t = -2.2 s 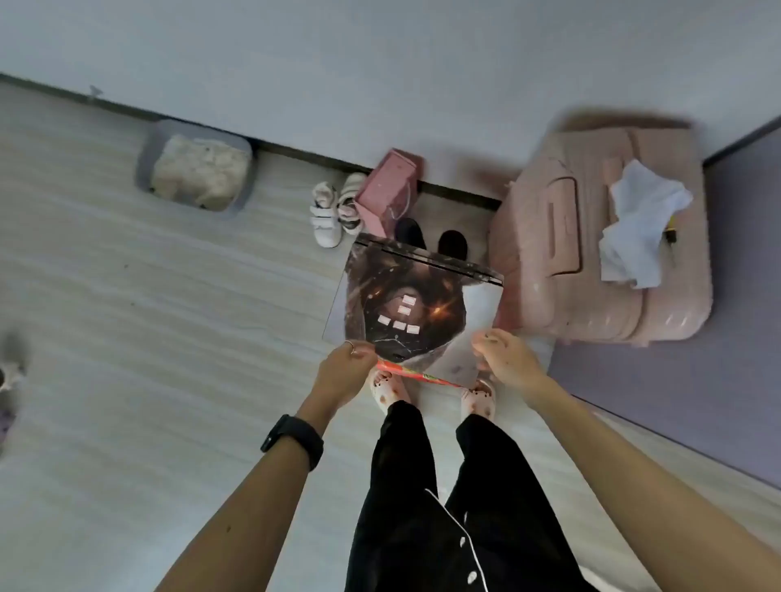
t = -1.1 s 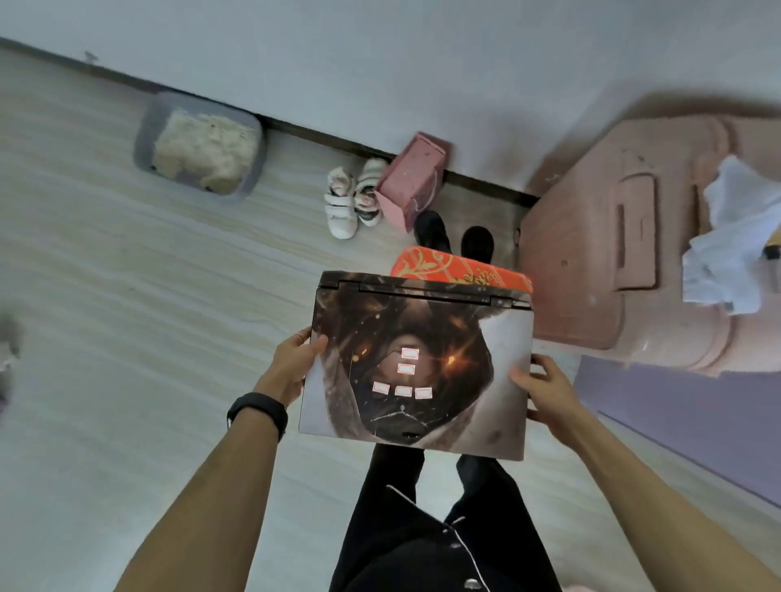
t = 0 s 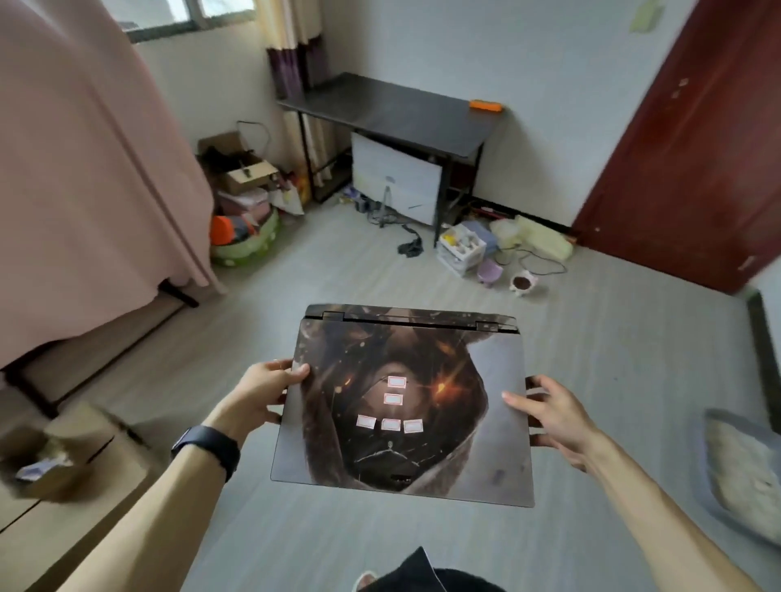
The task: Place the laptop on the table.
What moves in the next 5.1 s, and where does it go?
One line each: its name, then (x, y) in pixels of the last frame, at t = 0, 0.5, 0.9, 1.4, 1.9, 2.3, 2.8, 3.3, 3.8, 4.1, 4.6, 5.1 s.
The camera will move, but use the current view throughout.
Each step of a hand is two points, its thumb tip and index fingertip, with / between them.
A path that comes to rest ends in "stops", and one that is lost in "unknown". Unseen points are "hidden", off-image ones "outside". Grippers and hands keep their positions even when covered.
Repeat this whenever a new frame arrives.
laptop with hooded-figure skin: (405, 402) (325, 288) (326, 212) (338, 162) (363, 146) (368, 144) (370, 152) (382, 153) (385, 148) (387, 147) (391, 151) (395, 153)
left hand: (312, 369)/(305, 366) (242, 252)/(238, 252) (257, 171)/(255, 172) (286, 108)/(283, 115) (327, 92)/(322, 99) (338, 94)/(334, 99) (346, 104)/(342, 108) (358, 99)/(355, 104) (364, 96)/(359, 95) (354, 106)/(357, 97) stops
right hand: (503, 396)/(511, 390) (385, 252)/(394, 253) (368, 167)/(374, 168) (366, 121)/(374, 125) (387, 104)/(392, 108) (391, 99)/(395, 105) (389, 110)/(391, 112) (402, 108)/(407, 115) (404, 104)/(412, 110) (387, 114)/(398, 111) (394, 115)/(403, 108) (396, 113)/(406, 106)

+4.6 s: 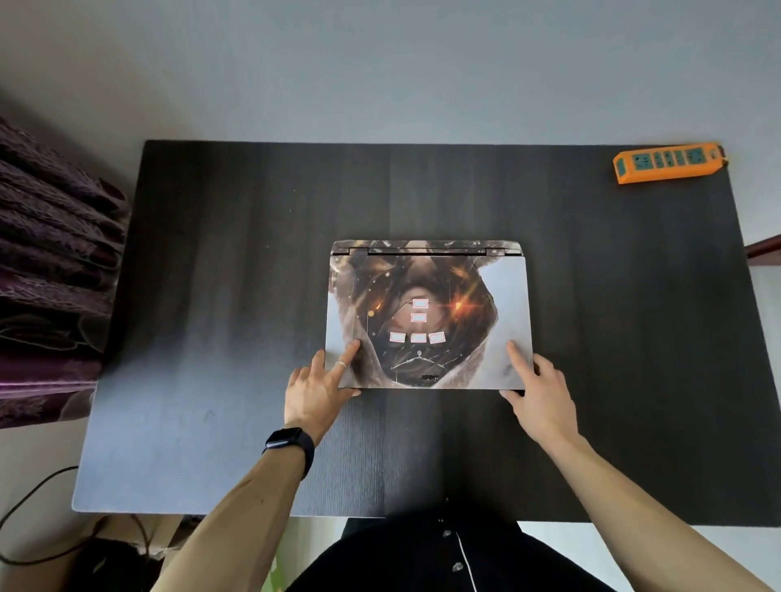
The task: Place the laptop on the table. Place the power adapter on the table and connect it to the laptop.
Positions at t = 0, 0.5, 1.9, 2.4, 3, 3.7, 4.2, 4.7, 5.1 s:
black power adapter with cables: hidden hidden (88, 573) (88, 573) (88, 573) (88, 573) (91, 574) (97, 578) outside
left hand: (357, 395)/(351, 341) (357, 373)/(353, 326) outside outside outside outside outside outside outside
right hand: (504, 386)/(515, 340) (504, 372)/(516, 325) outside outside outside outside (92, 585)/(71, 566) outside/(87, 567) outside

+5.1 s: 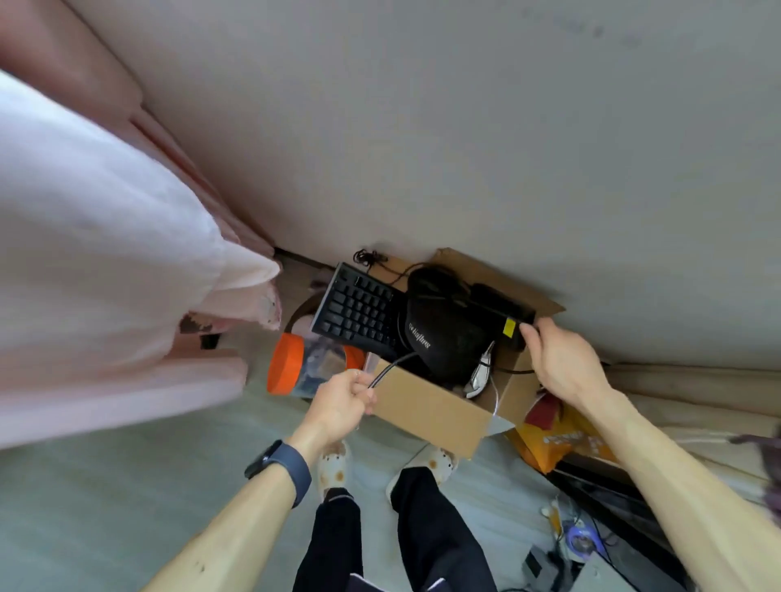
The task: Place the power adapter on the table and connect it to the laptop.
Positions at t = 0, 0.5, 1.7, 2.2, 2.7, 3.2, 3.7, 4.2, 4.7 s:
black power adapter with cables: (500, 315) (509, 271) outside hidden hidden hidden hidden outside outside
left hand: (363, 392)/(372, 384) (309, 371)/(316, 357) outside unknown
right hand: (526, 326)/(538, 343) (587, 367)/(578, 417) unknown

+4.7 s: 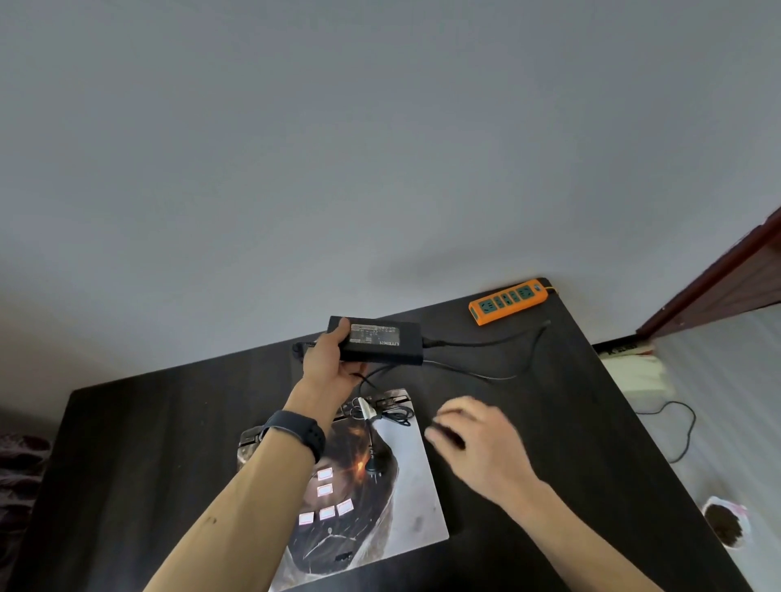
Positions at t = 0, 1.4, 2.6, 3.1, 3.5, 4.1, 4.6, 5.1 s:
black power adapter with cables: (376, 341) (360, 325) (307, 351) (324, 344) (340, 335) (328, 338) (325, 341) (323, 343)
left hand: (355, 322)/(354, 331) (180, 386)/(209, 374) (268, 403)/(272, 377) (322, 374)/(348, 344) (346, 364)/(366, 337) (271, 473)/(265, 446) (233, 437)/(236, 423) (215, 409)/(212, 386)
right hand: (427, 434)/(431, 421) (371, 327)/(386, 328) (486, 375)/(491, 378) (508, 397)/(528, 372) (462, 425)/(478, 398) (332, 473)/(334, 446) (269, 432)/(283, 418) (283, 414)/(290, 410)

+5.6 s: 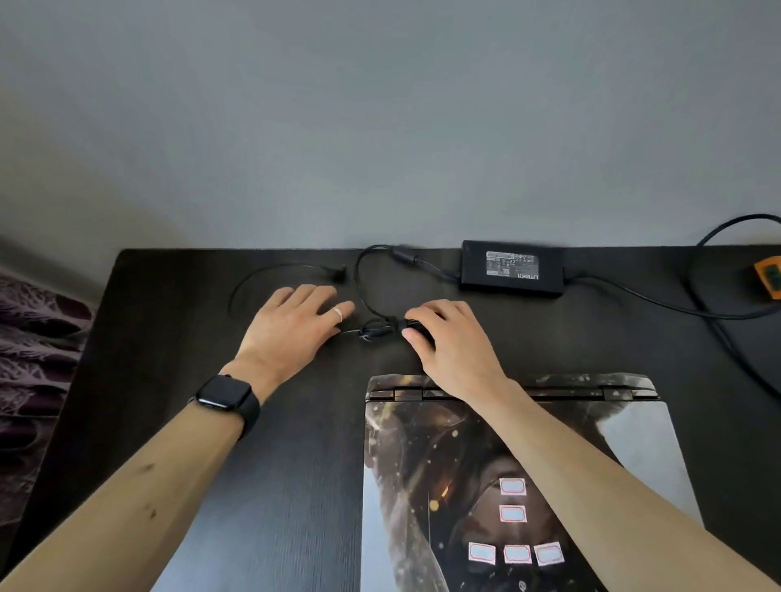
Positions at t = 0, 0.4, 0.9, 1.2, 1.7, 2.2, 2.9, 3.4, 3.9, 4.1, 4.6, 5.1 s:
laptop with hooded-figure skin: (525, 507) (525, 507) (525, 507) (525, 507) (526, 497) (537, 496) (555, 514) (558, 511) (556, 506) (555, 498) (540, 496) (751, 426)
black power adapter with cables: (512, 267) (513, 268) (513, 268) (513, 265) (514, 266) (514, 266) (537, 264) (535, 264) (534, 265) (521, 267) (507, 269) (513, 269)
left hand: (330, 327)/(341, 305) (304, 285)/(295, 251) (346, 209)/(356, 187) (459, 290)/(452, 286) (502, 357)/(499, 352) (515, 347)/(507, 340) (560, 364)/(555, 369) (571, 363)/(564, 373) (569, 383)/(528, 386) (417, 361)/(375, 354) (306, 301)/(326, 273) (462, 349)/(453, 335)
right hand: (411, 333)/(411, 320) (429, 344)/(427, 325) (373, 316)/(383, 296) (475, 355)/(491, 331) (561, 432)/(560, 377) (565, 430)/(556, 372) (588, 451)/(591, 400) (592, 454)/(591, 403) (594, 456)/(594, 404) (587, 446)/(582, 397) (568, 437)/(559, 390) (564, 442)/(558, 388)

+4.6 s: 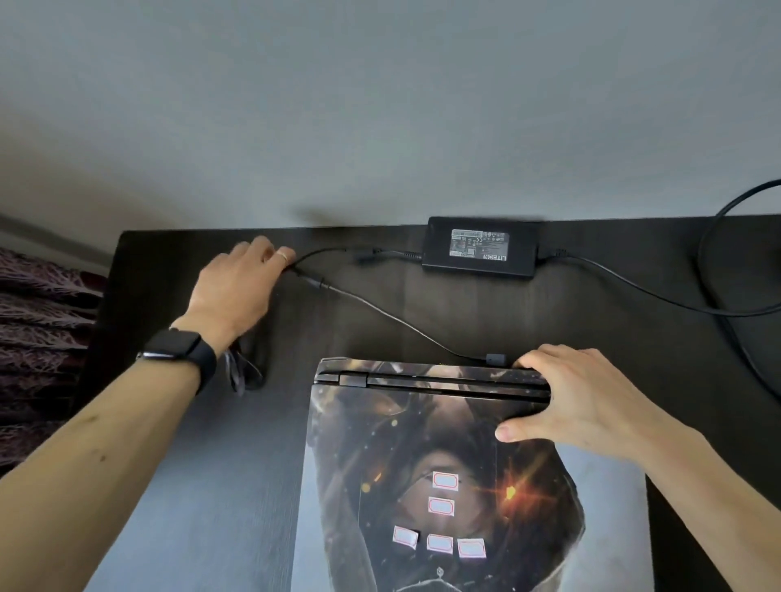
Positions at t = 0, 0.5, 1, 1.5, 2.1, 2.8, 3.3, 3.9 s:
laptop with hooded-figure skin: (466, 488) (710, 442) stops
black power adapter with cables: (480, 247) (475, 249) (475, 249) (475, 249) (620, 273) (488, 249) (476, 248) (481, 248)
left hand: (264, 285)/(283, 257) (408, 336)/(406, 320) (444, 370)/(441, 344) (744, 453)/(742, 394) outside outside outside outside
right hand: (497, 436)/(511, 382) (495, 439)/(511, 379) (494, 430)/(526, 369) outside outside outside outside outside

